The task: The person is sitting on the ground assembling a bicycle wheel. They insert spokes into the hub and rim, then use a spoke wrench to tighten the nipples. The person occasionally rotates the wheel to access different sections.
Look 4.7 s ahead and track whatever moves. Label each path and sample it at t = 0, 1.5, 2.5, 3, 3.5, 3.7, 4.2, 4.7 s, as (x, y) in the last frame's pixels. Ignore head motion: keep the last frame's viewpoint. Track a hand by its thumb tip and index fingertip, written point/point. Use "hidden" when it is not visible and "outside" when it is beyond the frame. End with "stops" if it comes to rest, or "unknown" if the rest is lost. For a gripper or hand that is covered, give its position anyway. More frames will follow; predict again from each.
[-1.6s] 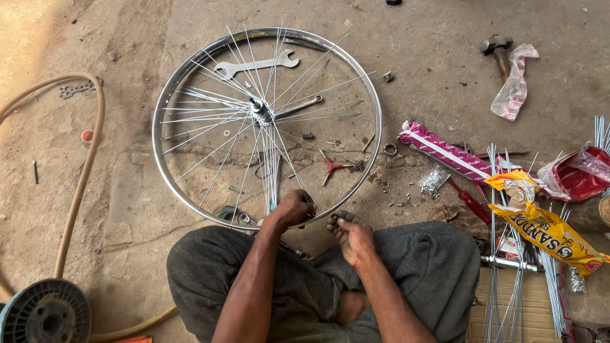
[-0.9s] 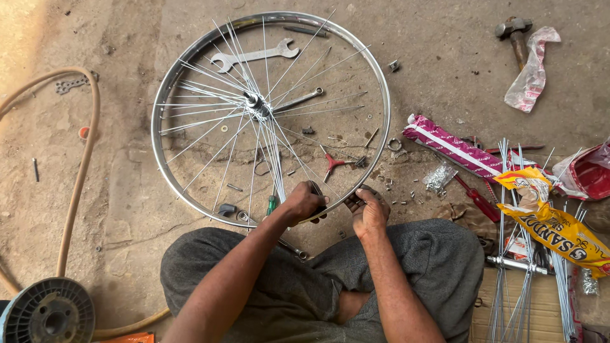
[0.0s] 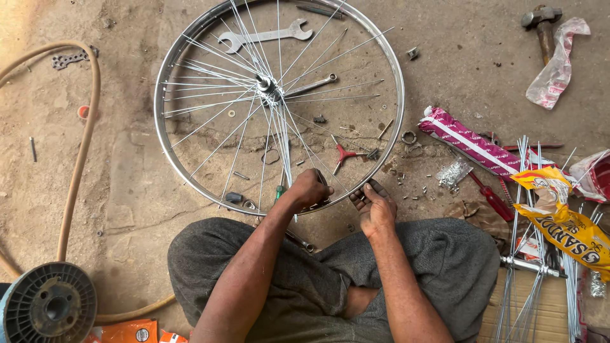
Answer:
left hand: (333, 190)/(323, 187) (334, 190)/(328, 187) (337, 190)/(328, 188) (338, 187)/(329, 188) (339, 188)/(331, 191) (337, 175)/(330, 175) (337, 179)/(333, 182) (338, 174)/(331, 175)
right hand: (367, 186)/(367, 181) (367, 184)/(366, 182) (365, 186)/(365, 184) (365, 186)/(365, 184) (366, 185)/(365, 183) (364, 188)/(363, 187) (367, 197)/(365, 184) (355, 199)/(354, 185)

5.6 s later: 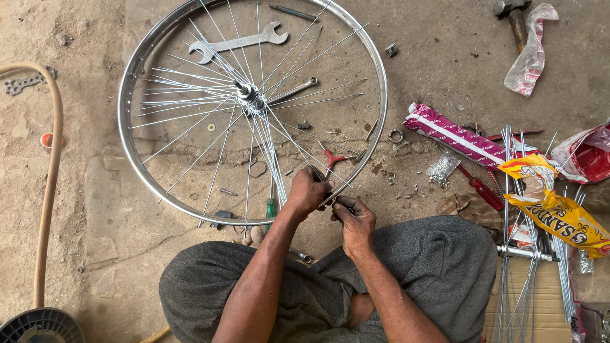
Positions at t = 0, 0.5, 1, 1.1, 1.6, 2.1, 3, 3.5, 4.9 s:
silver spoked bicycle wheel: (254, 106) (252, 105) (253, 105) (252, 106) (252, 105) (254, 105) (257, 111) (263, 118) (254, 111)
left hand: (332, 182)/(324, 183) (333, 182)/(324, 183) (332, 184)/(322, 185) (332, 184)/(322, 185) (333, 184)/(323, 185) (330, 183)/(320, 184) (317, 189)/(315, 187) (309, 196)/(293, 200) (340, 189)/(333, 190)
right hand: (336, 206)/(335, 200) (349, 200)/(346, 198) (345, 195)/(336, 197) (346, 194)/(332, 199) (340, 201)/(340, 188) (337, 202)/(340, 189) (353, 205)/(355, 194) (367, 206)/(365, 198) (346, 209)/(350, 204)

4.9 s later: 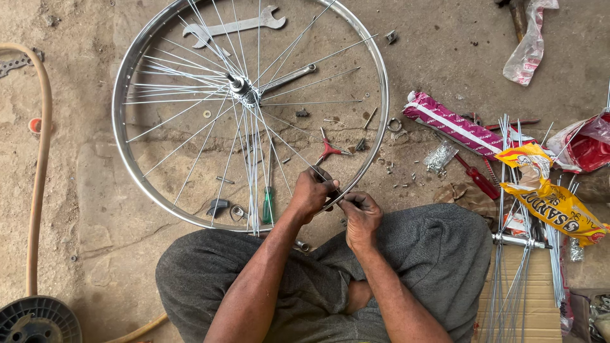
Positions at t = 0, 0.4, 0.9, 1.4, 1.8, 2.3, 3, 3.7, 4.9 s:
silver spoked bicycle wheel: (250, 101) (250, 103) (252, 106) (253, 108) (249, 102) (247, 102) (249, 106) (263, 114) (249, 107)
red Y-shaped wrench: (328, 150) (328, 150) (328, 150) (328, 150) (328, 150) (328, 150) (328, 150) (328, 178) (308, 172)
left hand: (337, 181)/(330, 182) (337, 183)/(328, 186) (332, 190)/(318, 187) (339, 191)/(335, 194) (342, 191)/(338, 196) (324, 170)/(323, 186) (335, 191)/(330, 197) (298, 214)/(294, 216) (283, 149)/(276, 139)
right hand: (343, 201)/(347, 197) (341, 200)/(346, 195) (338, 202)/(342, 197) (340, 203)/(341, 199) (338, 200)/(341, 195) (341, 197)/(341, 194) (337, 199)/(339, 198) (337, 211)/(340, 213) (255, 82)/(250, 79)

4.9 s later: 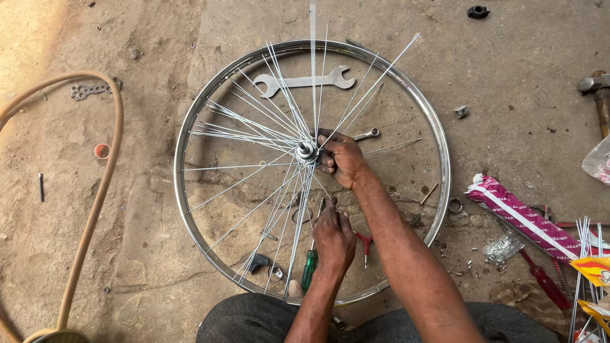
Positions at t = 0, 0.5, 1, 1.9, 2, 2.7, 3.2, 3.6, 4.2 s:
silver spoked bicycle wheel: (311, 165) (322, 166) (323, 168) (318, 170) (320, 167) (326, 171) (321, 169) stops
left hand: (342, 215)/(334, 201) (350, 219)/(340, 204) (352, 217)/(342, 203) (364, 243)/(364, 246) (368, 255)/(367, 260) (391, 270)/(382, 268) (393, 271)/(385, 269) (390, 270)/(383, 268) (390, 268)/(383, 263)
right hand: (321, 141)/(314, 135) (330, 140)/(326, 137) (341, 142)/(341, 135) (446, 280)/(439, 272) (448, 279)/(445, 266) (428, 297)/(427, 288) (397, 298)/(401, 297) (390, 298)/(395, 298) (394, 293)/(401, 294)

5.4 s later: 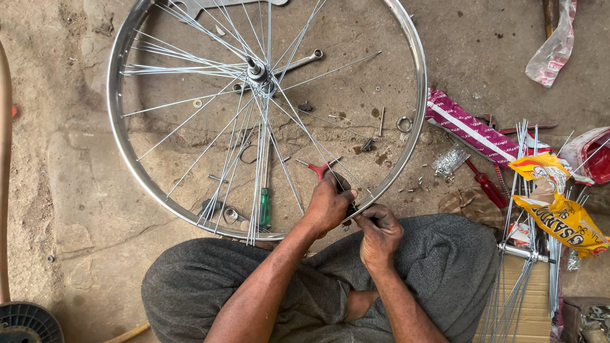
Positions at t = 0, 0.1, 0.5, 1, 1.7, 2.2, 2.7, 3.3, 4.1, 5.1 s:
silver spoked bicycle wheel: (266, 92) (264, 91) (268, 95) (271, 97) (268, 98) (267, 99) (267, 98) (269, 93) (266, 96) (250, 85)
left hand: (352, 191)/(344, 189) (354, 190)/(345, 188) (352, 189)/(345, 189) (349, 189)/(336, 181) (355, 205)/(346, 209) (353, 199)/(339, 205) (341, 182)/(333, 190) (355, 202)/(347, 205) (347, 193)/(342, 196) (279, 200)/(280, 197)
right hand: (358, 214)/(364, 213) (358, 214)/(364, 211) (354, 213)/(356, 208) (355, 212)/(359, 209) (352, 214)/(354, 209) (354, 213)/(355, 208) (355, 213)/(357, 208) (355, 210)/(356, 204) (355, 211)/(356, 205) (390, 157)/(424, 156)

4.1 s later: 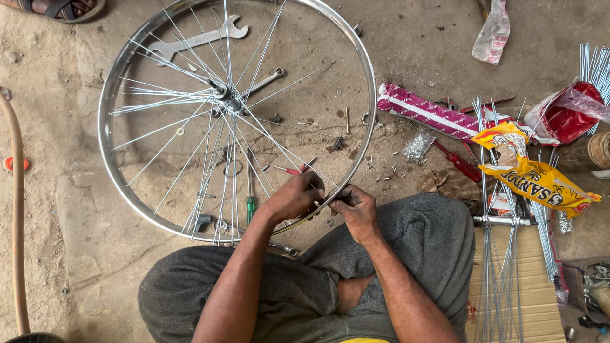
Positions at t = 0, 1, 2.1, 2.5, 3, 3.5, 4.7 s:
silver spoked bicycle wheel: (234, 110) (221, 104) (229, 113) (231, 116) (228, 101) (222, 96) (218, 117)
left hand: (319, 186)/(318, 191) (263, 205)/(265, 203) (317, 187)/(312, 192) (316, 172)/(312, 186) (315, 173)/(313, 186) (316, 172)/(313, 185) (320, 173)/(321, 188)
right hand: (332, 203)/(333, 198) (367, 155)/(399, 149) (369, 183)/(368, 184) (373, 174)/(368, 182) (386, 162)/(386, 158) (328, 195)/(326, 189) (321, 187)/(323, 185)

